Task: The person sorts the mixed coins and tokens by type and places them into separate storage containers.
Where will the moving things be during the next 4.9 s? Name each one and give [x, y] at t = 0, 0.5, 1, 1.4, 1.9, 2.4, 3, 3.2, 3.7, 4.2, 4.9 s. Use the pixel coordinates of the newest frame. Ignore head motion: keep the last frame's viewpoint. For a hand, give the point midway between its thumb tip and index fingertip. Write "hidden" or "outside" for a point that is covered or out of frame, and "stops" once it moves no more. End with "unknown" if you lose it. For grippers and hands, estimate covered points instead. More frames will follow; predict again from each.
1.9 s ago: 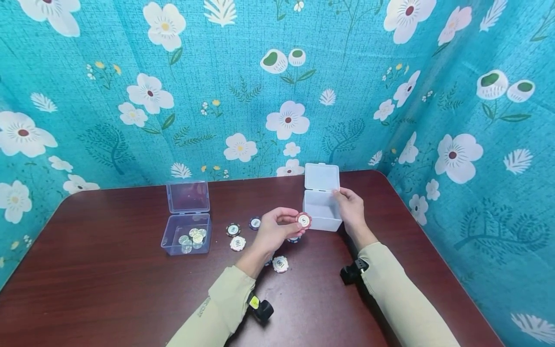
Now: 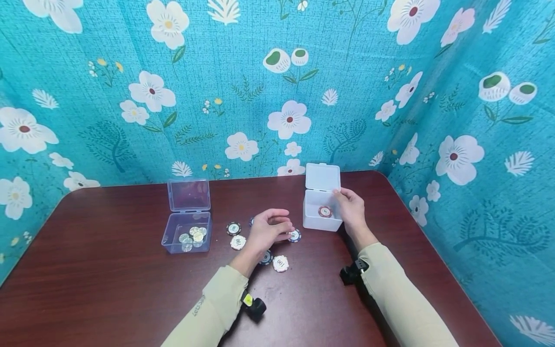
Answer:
left hand: [294, 219] [276, 219] [268, 219] stops

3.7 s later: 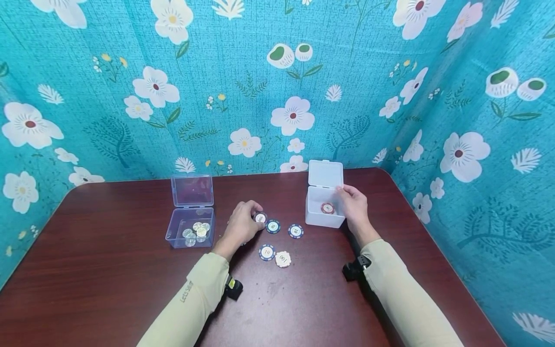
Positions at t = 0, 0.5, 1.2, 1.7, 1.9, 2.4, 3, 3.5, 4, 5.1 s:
purple poker chip: [260, 219] [260, 219] [265, 219] [281, 214] [288, 213] [302, 209] [314, 203] [322, 207] [330, 212] [330, 212]
left hand: [267, 219] [266, 218] [269, 218] [284, 214] [290, 213] [304, 209] [316, 203] [316, 201] [306, 207] [280, 223]

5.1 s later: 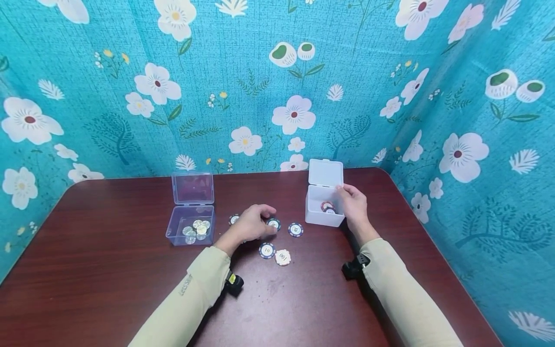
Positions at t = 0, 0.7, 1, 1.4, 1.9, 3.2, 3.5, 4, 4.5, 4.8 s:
green poker chip: [274, 225] [273, 225] [273, 224] [273, 224] [271, 225] [281, 222] [284, 221] [295, 216] [305, 212] [310, 208]
left hand: [281, 222] [279, 227] [278, 227] [278, 226] [276, 224] [282, 221] [287, 220] [297, 215] [307, 211] [310, 207]

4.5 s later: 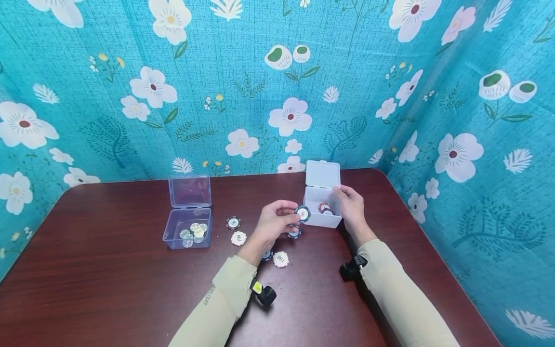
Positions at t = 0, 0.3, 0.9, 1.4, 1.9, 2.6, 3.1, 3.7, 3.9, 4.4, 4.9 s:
green poker chip: [303, 213] [307, 210] [319, 206] [312, 206] stops
left hand: [304, 213] [308, 209] [319, 206] [321, 207] [314, 209] [298, 218] [299, 224] [299, 230] stops

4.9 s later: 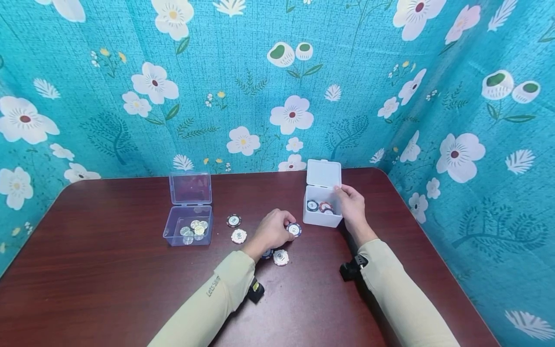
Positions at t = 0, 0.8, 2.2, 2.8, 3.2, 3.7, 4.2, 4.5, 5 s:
blue poker chip: [294, 229] [292, 230] [292, 218] [301, 210] [305, 208] [310, 205] [315, 199] [320, 197] [325, 202]
left hand: [299, 231] [294, 229] [294, 218] [303, 211] [307, 208] [312, 205] [318, 199] [322, 197] [327, 197]

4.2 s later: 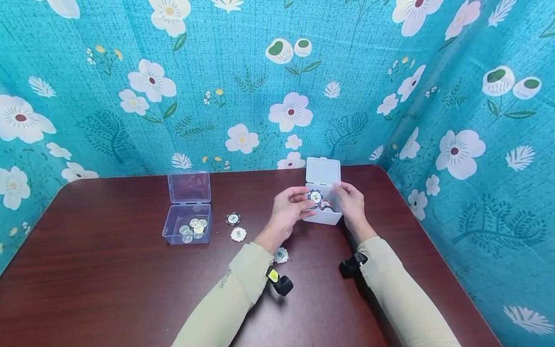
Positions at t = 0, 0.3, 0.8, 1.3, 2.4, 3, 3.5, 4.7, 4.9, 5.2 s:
blue poker chip: [315, 197] [319, 195] [324, 199] [329, 204] stops
left hand: [318, 197] [322, 195] [326, 195] [324, 201] [300, 239] [289, 250] [286, 254] stops

